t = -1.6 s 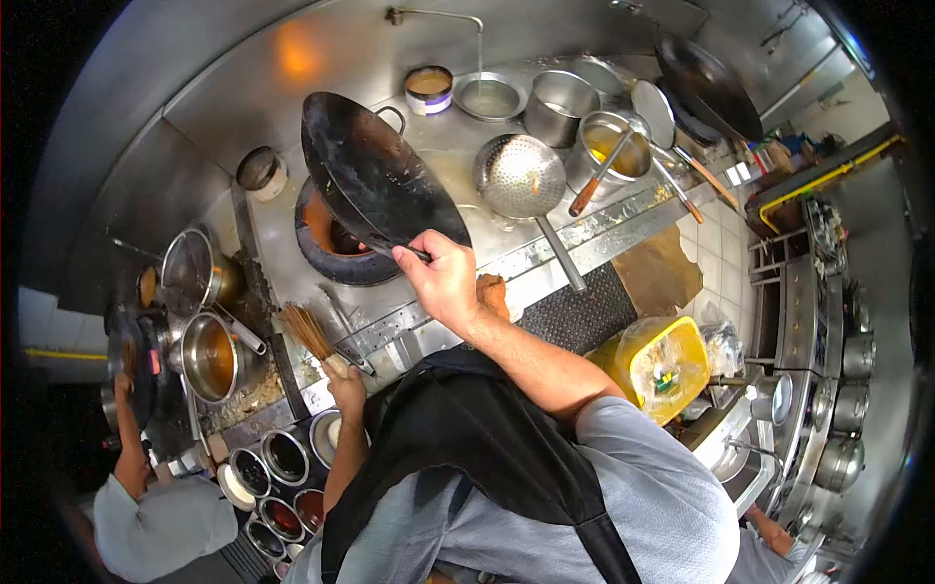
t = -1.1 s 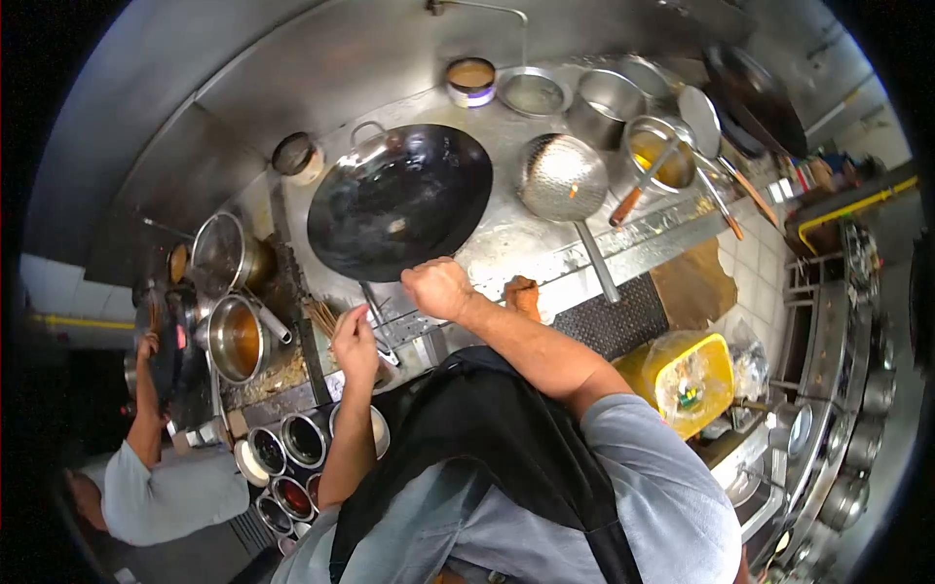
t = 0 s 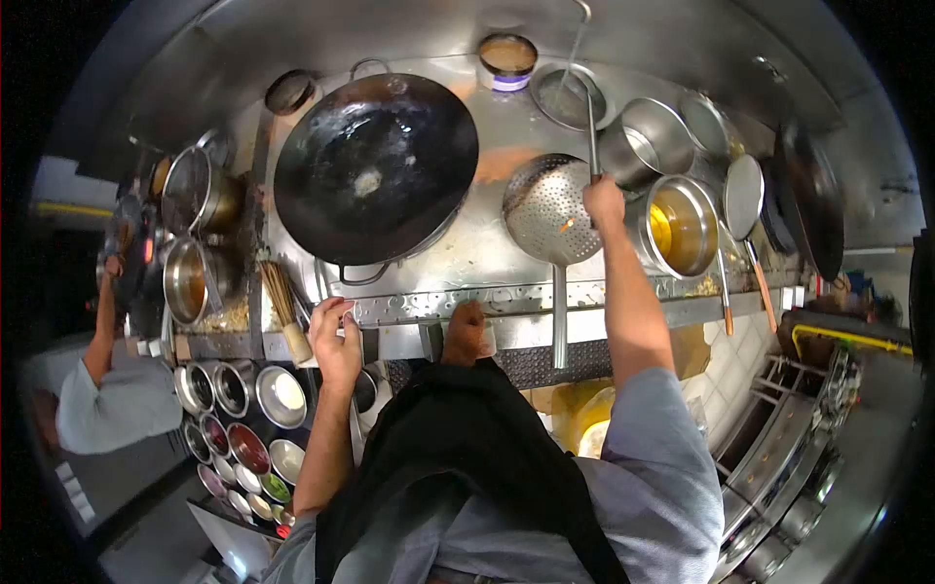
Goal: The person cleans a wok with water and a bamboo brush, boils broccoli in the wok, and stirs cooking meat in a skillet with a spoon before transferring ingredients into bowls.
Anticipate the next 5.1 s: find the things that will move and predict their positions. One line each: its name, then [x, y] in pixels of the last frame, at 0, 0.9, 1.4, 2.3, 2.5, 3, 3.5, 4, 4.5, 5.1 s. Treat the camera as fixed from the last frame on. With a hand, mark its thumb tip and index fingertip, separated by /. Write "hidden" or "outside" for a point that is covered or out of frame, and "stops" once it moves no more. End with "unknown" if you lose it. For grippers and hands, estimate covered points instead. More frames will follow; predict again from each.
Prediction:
bamboo wok brush: [285, 311] [285, 311] [285, 311] [272, 311] [269, 308] [264, 319] [286, 224] [352, 227] [356, 185] [371, 185]
steel ladle with wooden handle: [592, 139] [363, 360] [550, 171] [556, 192] [456, 268] [484, 262] [678, 273] [663, 275] stops
left hand: [349, 317]/[349, 305] [364, 289]/[365, 285] [328, 349]/[331, 339] [307, 338]/[286, 317] [299, 337]/[273, 316] [293, 350]/[268, 336] [266, 305]/[266, 257] [315, 245]/[336, 222] [317, 207]/[347, 180] [335, 214]/[361, 182]
right hand: [592, 186]/[598, 182] [512, 391]/[475, 361] [574, 297]/[586, 265] [633, 242]/[604, 233] [582, 350]/[543, 325] [525, 375]/[541, 332] [642, 316]/[659, 300] [370, 299]/[368, 267] [352, 290]/[355, 291] [359, 294]/[360, 296]

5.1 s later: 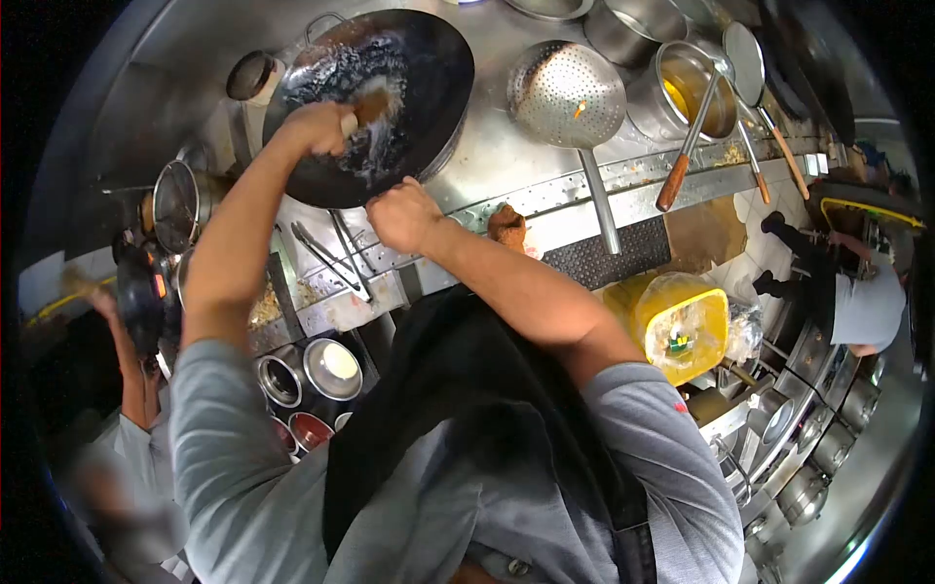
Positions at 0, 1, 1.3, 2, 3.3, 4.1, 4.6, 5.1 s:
bamboo wok brush: [364, 111] [397, 138] [402, 116] [344, 114] [363, 148] [311, 156] [324, 138] [333, 151]
left hand: [334, 150]/[353, 113] [358, 188]/[382, 143] [365, 166]/[385, 112] [306, 151]/[324, 116] [336, 203]/[340, 187] [265, 199]/[273, 181] [281, 170]/[310, 133] [291, 160]/[324, 137]

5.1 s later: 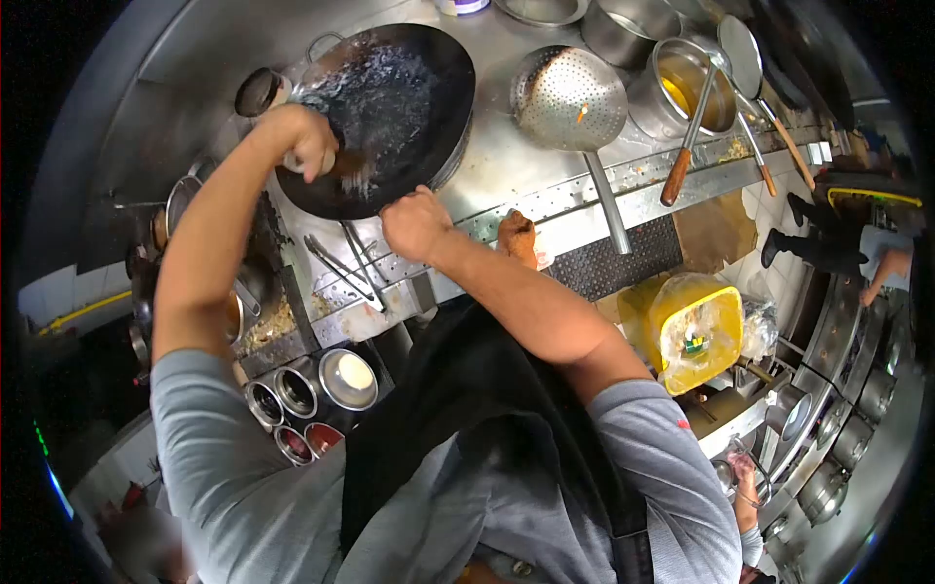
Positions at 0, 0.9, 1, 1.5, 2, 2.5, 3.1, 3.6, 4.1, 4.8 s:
black wok with two loop handles: [377, 120] [374, 118] [375, 119] [373, 118] [374, 135] [362, 134] [370, 145] [360, 126] [357, 147] [356, 156]
bamboo wok brush: [342, 164] [367, 170] [366, 132] [348, 102] [257, 178] [309, 282] [330, 288] stops
left hand: [301, 172]/[332, 149] [326, 196]/[355, 155] [338, 174]/[352, 136] [345, 143]/[344, 126] [240, 237]/[238, 205] [347, 319]/[309, 310] [386, 368]/[378, 351] [560, 416]/[552, 410] [565, 437]/[567, 433] [539, 428]/[543, 427]
right hand: [398, 227]/[401, 229] [397, 224]/[401, 228] [398, 227]/[401, 229] [388, 225]/[399, 225] [399, 238]/[408, 234] [376, 253]/[404, 244] [381, 261]/[392, 247] [404, 239]/[410, 220] [455, 271]/[437, 249] [666, 147]/[660, 151]

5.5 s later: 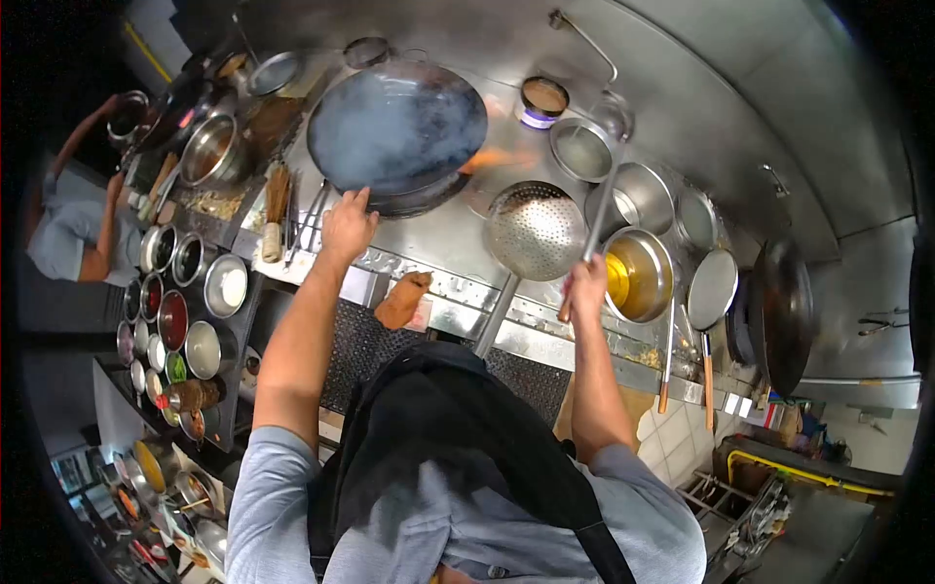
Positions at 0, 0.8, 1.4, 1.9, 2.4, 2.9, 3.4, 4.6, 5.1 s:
steel ladle with wooden handle: [602, 204] [595, 176] [443, 193] [567, 183] [583, 174] [553, 157] [405, 193] [458, 199] [592, 204]
small steel bowl for broccoli: outside outside outside outside outside outside hidden [283, 515] [293, 166]
broccoli florets: outside outside outside outside outside outside hidden [289, 513] [303, 171]
left hand: [372, 213]/[366, 195] [372, 205]/[366, 201] [364, 203]/[359, 204] [290, 322]/[293, 317] [343, 455]/[340, 456] [327, 436]/[327, 429] [316, 536]/[312, 529] [295, 534]/[292, 530] [276, 212]/[273, 218]
right hand: [577, 264]/[579, 258] [612, 192]/[595, 184] [476, 245]/[455, 234] [559, 234]/[557, 227] [601, 178]/[603, 180] [591, 179]/[570, 164] [425, 207]/[421, 212] [457, 255]/[462, 230] [585, 252]/[586, 229]

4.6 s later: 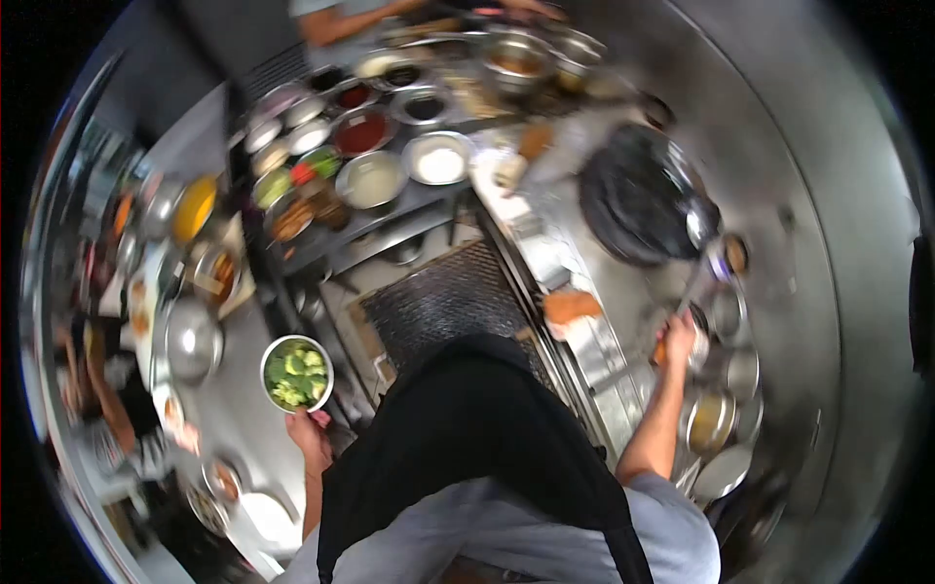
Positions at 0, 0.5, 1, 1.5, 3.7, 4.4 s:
steel ladle with wooden handle: [688, 285] [723, 354] [717, 337] [739, 333] [690, 418] [690, 418]
small steel bowl for broccoli: [297, 374] [646, 165] [612, 151] [309, 372] hidden hidden
broccoli florets: [297, 375] [589, 155] [650, 198] stops
left hand: [302, 402]/[300, 396] [615, 178]/[609, 178] [594, 182]/[589, 183] [321, 398]/[324, 392] [411, 270]/[416, 269] [495, 343]/[493, 343]
right hand: [671, 318]/[679, 306] [717, 378]/[725, 365] [717, 343]/[713, 344] [756, 352]/[749, 340] [435, 435]/[431, 438] [435, 468]/[438, 465]

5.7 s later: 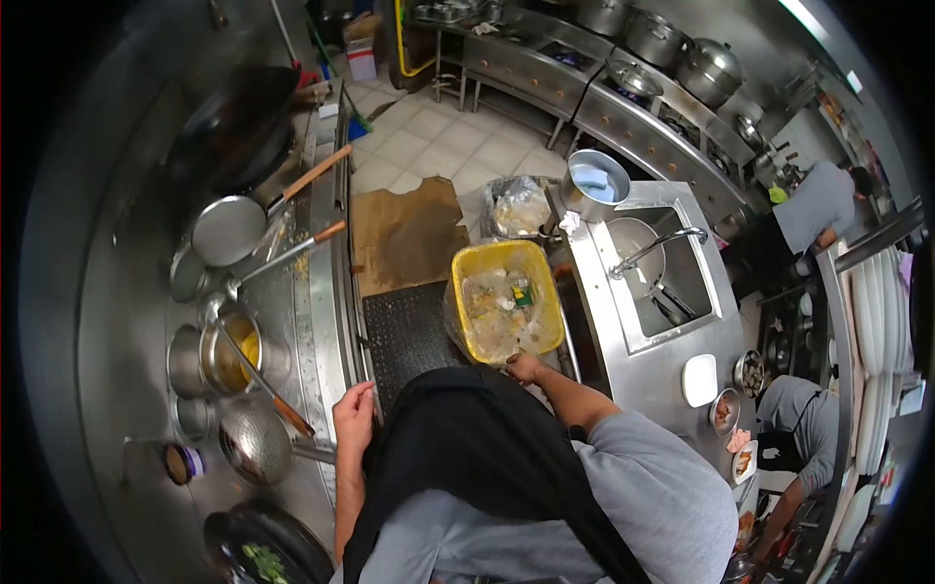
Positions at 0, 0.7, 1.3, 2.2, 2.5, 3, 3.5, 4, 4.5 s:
long steel spoon with black handle: hidden hidden hidden [481, 31] [481, 31] [481, 31] [496, 11] [548, 26] [578, 32]
large round steel lid: [634, 79] [634, 79] [634, 79] [634, 79] [634, 79] [634, 79] [634, 79] [634, 79] [679, 105]
left hand: [369, 391]/[374, 386] [314, 187]/[318, 185] [386, 98]/[389, 100] [481, 31]/[484, 32] [472, 27]/[473, 27] [466, 33]/[466, 32] [492, 17]/[492, 14] [548, 30]/[545, 34] [576, 33]/[574, 34]
right hand: [508, 370]/[508, 367] [478, 237]/[485, 244] [489, 162]/[488, 167] [517, 128]/[514, 132] [557, 96]/[557, 101] [564, 77]/[565, 83] [640, 57]/[644, 60] [644, 63]/[645, 66] [688, 88]/[691, 93]

